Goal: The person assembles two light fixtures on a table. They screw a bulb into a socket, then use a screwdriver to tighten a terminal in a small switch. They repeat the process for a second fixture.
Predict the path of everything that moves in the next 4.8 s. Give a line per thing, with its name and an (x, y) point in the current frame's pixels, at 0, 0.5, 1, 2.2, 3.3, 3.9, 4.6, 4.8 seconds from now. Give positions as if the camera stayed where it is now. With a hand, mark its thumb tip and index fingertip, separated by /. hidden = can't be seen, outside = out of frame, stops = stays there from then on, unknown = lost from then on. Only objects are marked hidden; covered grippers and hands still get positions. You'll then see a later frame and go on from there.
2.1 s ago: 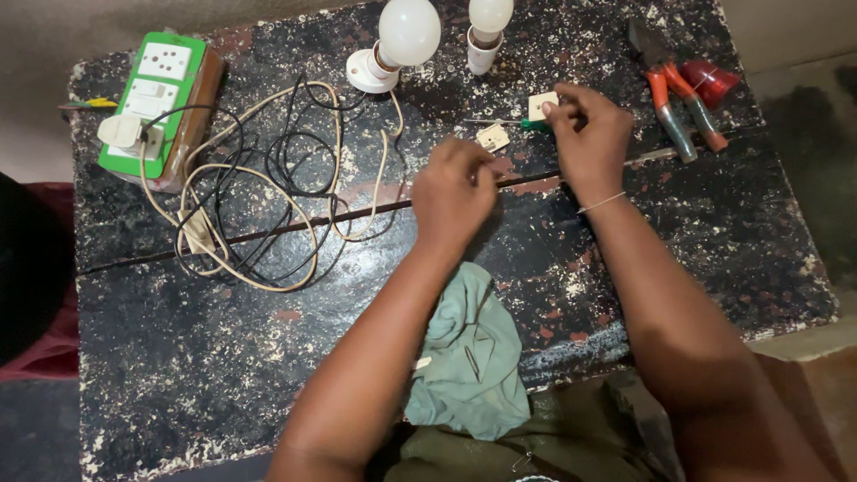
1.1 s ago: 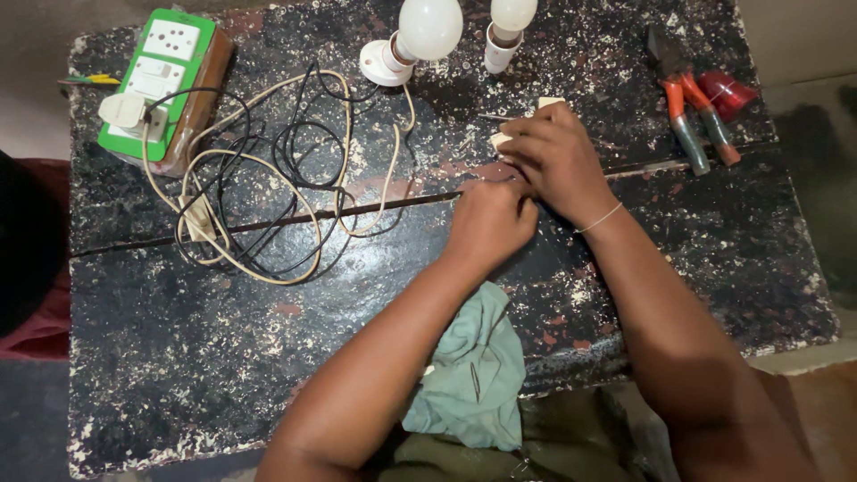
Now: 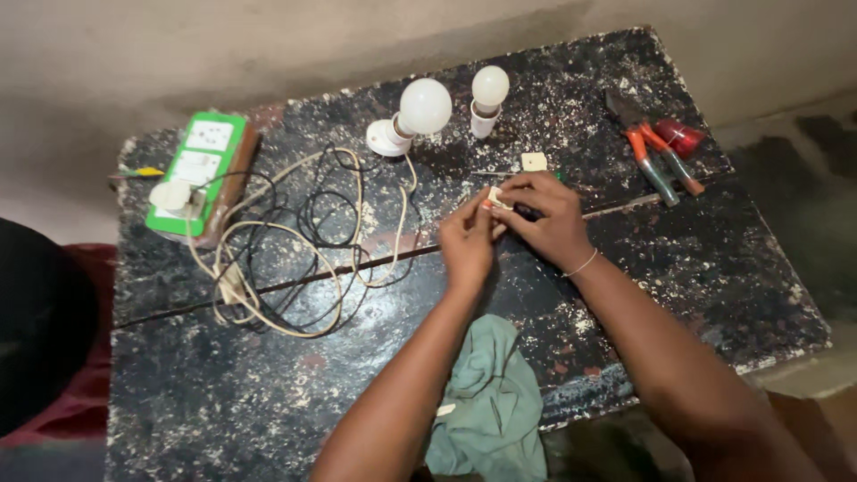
right hand: (498, 210)/(502, 191) (507, 208)/(505, 189) (509, 203)/(511, 192) (517, 192)/(516, 181) stops

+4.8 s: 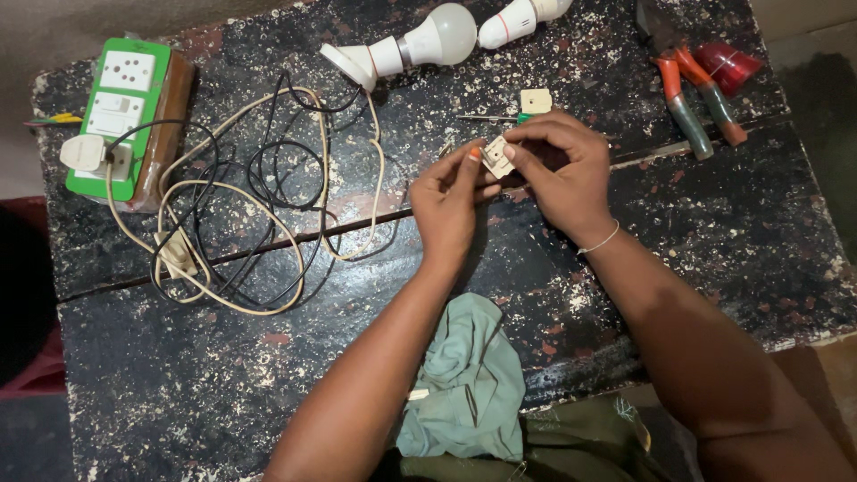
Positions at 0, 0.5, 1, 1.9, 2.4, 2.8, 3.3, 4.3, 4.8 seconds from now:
small cream switch body with terminals: (498, 157) (499, 158) (500, 158) (498, 154) (439, 146) (437, 144) (442, 141) (468, 150) (470, 155)
left hand: (475, 154)/(482, 141) (481, 156)/(488, 142) (482, 156)/(486, 143) (481, 152)/(481, 134) (424, 151)/(423, 134) (420, 147)/(421, 130) (425, 145)/(425, 129) (454, 150)/(456, 136) (458, 152)/(459, 136)
right hand: (509, 148)/(509, 137) (508, 148)/(508, 137) (509, 149)/(509, 138) (497, 177)/(485, 151) (474, 167)/(467, 151) (461, 171)/(461, 157) (479, 135)/(478, 127) stops

